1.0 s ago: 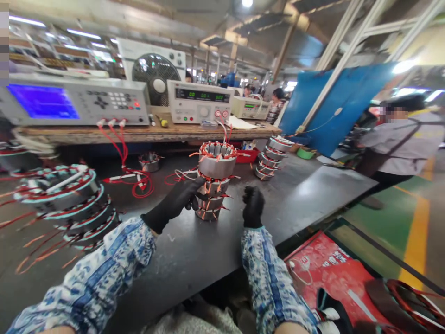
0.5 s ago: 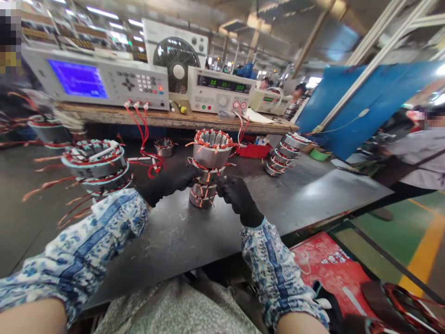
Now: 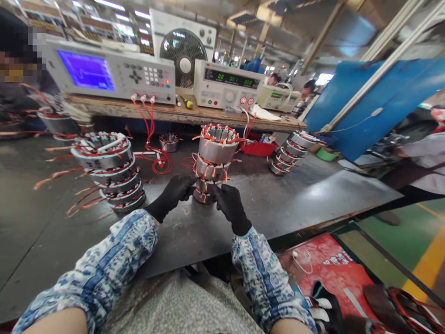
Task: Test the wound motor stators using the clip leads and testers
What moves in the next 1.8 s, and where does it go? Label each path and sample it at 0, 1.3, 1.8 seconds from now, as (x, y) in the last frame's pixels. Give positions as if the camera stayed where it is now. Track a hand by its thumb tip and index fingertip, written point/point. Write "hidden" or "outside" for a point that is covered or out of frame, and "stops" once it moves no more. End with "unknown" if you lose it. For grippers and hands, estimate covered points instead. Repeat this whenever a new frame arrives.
left hand: (200, 176)/(191, 190) (203, 191)/(208, 194) (202, 199)/(200, 200)
right hand: (210, 183)/(217, 197) (214, 199)/(214, 211) (208, 198)/(202, 208)

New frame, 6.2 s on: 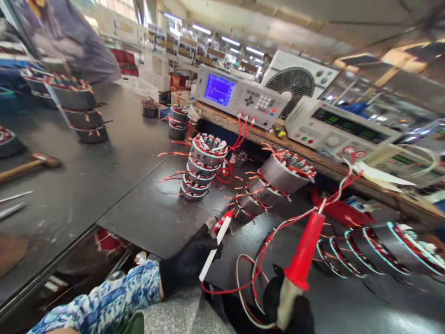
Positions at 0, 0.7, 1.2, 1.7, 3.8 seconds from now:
red test probe with white handle: hidden hidden hidden (229, 221) (286, 261)
white and red ground clip lead: (217, 243) (212, 223) (208, 212) (195, 227) (238, 265)

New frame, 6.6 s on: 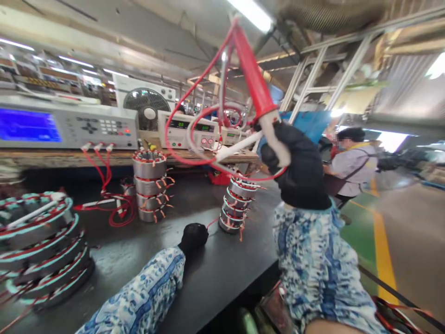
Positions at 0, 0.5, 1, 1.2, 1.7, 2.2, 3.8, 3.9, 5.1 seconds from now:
stack of white-rimmed stators: (236, 204) (179, 208) stops
red test probe with white handle: (259, 93) (221, 200) (185, 302) outside (199, 282) (208, 255) (217, 217) stops
white and red ground clip lead: (236, 148) (224, 201) (207, 273) (199, 304) (160, 319) (157, 299) (211, 230) stops
white clip lead with red wire: (94, 204) hidden hidden hidden hidden hidden hidden hidden (118, 315)
white clip lead with red wire: (119, 206) hidden hidden hidden hidden hidden (127, 230) (123, 226) (136, 256)
left hand: (210, 232)/(206, 229) (154, 250)/(150, 264) (172, 331)/outside (202, 329)/(199, 333) (167, 302)/(161, 308) (160, 283)/(159, 286) (145, 229)/(140, 223) (145, 229)/(140, 223) (145, 272)/(149, 255)

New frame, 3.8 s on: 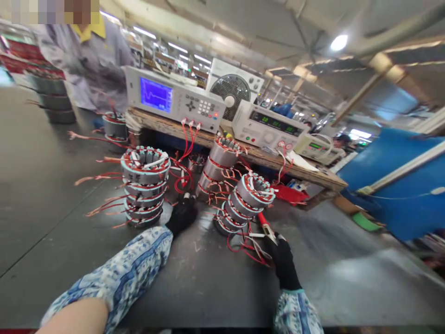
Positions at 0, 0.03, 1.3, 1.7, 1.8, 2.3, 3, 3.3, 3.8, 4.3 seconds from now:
white clip lead with red wire: hidden hidden (180, 264) (184, 272) (184, 272) (202, 269) (98, 265) (129, 244) (133, 251) (47, 192)
white clip lead with red wire: hidden hidden (168, 219) (162, 221) (160, 222) (162, 237) (162, 237) (178, 237) (154, 222) (143, 197)
white clip lead with red wire: (186, 196) (185, 191) (189, 221) (181, 223) (181, 223) (181, 223) (177, 211) (177, 226) (160, 210) (188, 162)
left hand: (197, 202)/(195, 195) (197, 202)/(195, 195) (192, 237)/(197, 226) (175, 237)/(179, 230) (176, 241)/(182, 234) (204, 266)/(209, 262) (111, 254)/(112, 257) (143, 238)/(142, 241) (145, 234)/(142, 254) (63, 176)/(57, 190)
right hand: (269, 230)/(272, 231) (269, 230)/(272, 231) (196, 221)/(192, 211) (200, 239)/(199, 241) (202, 242)/(202, 247) (215, 271)/(213, 260) (169, 218)/(172, 213) (162, 231)/(175, 230) (141, 205)/(147, 217) (189, 164)/(187, 169)

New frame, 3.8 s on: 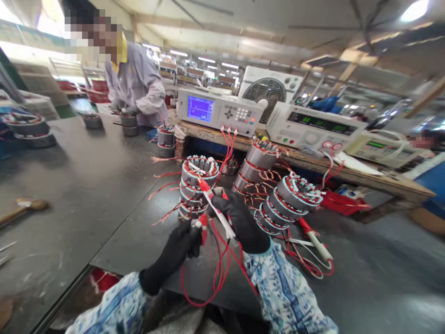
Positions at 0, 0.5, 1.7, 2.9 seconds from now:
white clip lead with red wire: (200, 229) (153, 181) (149, 211) (140, 186)
white clip lead with red wire: (216, 208) (201, 190) (198, 185) (179, 210)
white clip lead with red wire: (225, 198) (233, 163) (210, 190) (232, 199)
left hand: (201, 220)/(196, 238) (153, 173)/(156, 180) (153, 192)/(156, 196) (144, 177)/(145, 178)
right hand: (207, 194)/(207, 205) (232, 165)/(229, 170) (199, 186)/(207, 186) (229, 174)/(228, 188)

